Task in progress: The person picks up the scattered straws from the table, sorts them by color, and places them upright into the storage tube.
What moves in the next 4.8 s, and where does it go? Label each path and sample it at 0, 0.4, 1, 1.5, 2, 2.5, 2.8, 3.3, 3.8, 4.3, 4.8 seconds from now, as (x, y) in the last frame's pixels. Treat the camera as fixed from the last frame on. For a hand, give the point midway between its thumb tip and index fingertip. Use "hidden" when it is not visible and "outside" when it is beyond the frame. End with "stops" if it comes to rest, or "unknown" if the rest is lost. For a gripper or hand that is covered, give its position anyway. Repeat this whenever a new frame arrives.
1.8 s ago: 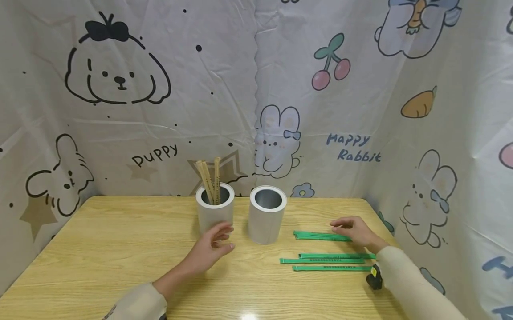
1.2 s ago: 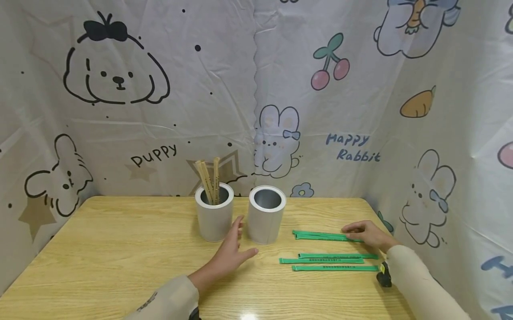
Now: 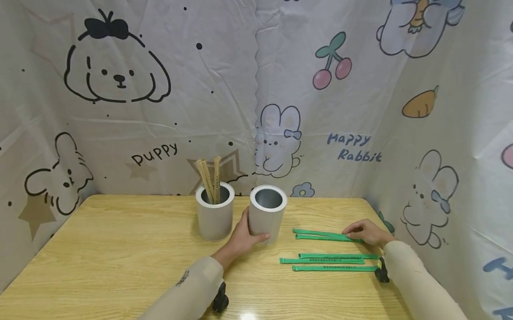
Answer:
green wrapped straw: (328, 234) (331, 221) (313, 151) (276, 162) (260, 192) stops
green wrapped straw: (331, 238) (331, 238) (331, 238) (331, 238) (331, 238) (331, 238) (331, 238) (332, 239) (331, 236) (317, 187) (302, 151)
right hand: (342, 233) (343, 224) (310, 172) (274, 180) (294, 195) (329, 219) (343, 231) (345, 237) (345, 236) (323, 203) (296, 176)

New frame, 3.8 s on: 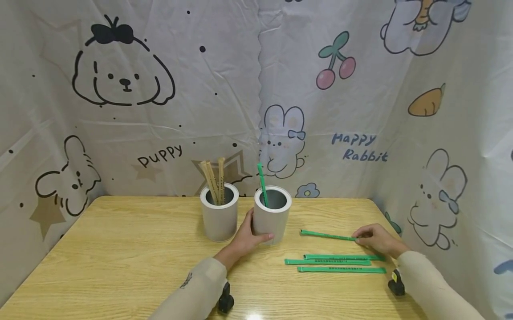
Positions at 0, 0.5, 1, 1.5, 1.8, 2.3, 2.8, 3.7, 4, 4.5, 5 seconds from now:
green wrapped straw: (336, 236) (321, 188) (306, 151) (282, 162) (266, 193) stops
green wrapped straw: (344, 257) (344, 257) (344, 257) (344, 257) (344, 257) (344, 257) (344, 257) (344, 257) (341, 256) (339, 239) (319, 174)
right hand: (351, 237) (327, 204) (300, 176) (282, 184) (285, 188) (304, 207) (328, 231) (365, 255) (364, 254) (359, 243) (327, 201)

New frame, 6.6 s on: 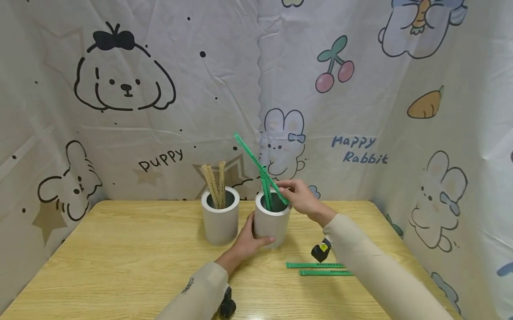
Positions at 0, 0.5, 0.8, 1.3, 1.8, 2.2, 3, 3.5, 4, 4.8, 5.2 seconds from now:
green wrapped straw: (261, 169) (283, 163) (270, 193) (270, 193) (270, 193) (270, 193) (270, 193) (270, 193) hidden hidden hidden
green wrapped straw: (328, 265) (328, 265) (328, 265) (328, 265) (328, 265) (330, 265) (330, 194) (299, 159) (257, 194) stops
right hand: (274, 186) (278, 190) (282, 190) (315, 216) (346, 252) (348, 260) (328, 217) (290, 184) (286, 193) (338, 252) (353, 267)

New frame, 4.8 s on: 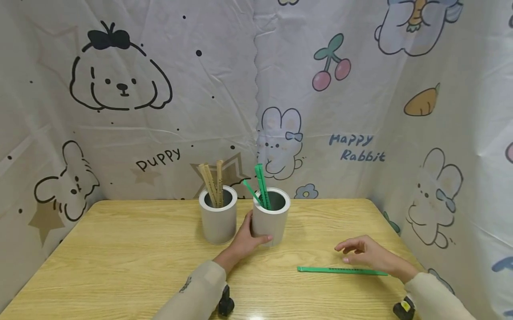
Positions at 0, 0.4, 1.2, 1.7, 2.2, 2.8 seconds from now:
green wrapped straw: (342, 270) (342, 270) (320, 213) (298, 161) (279, 176) (264, 191)
right hand: (336, 250) (350, 265) (324, 218) (290, 176) (277, 190) (277, 192)

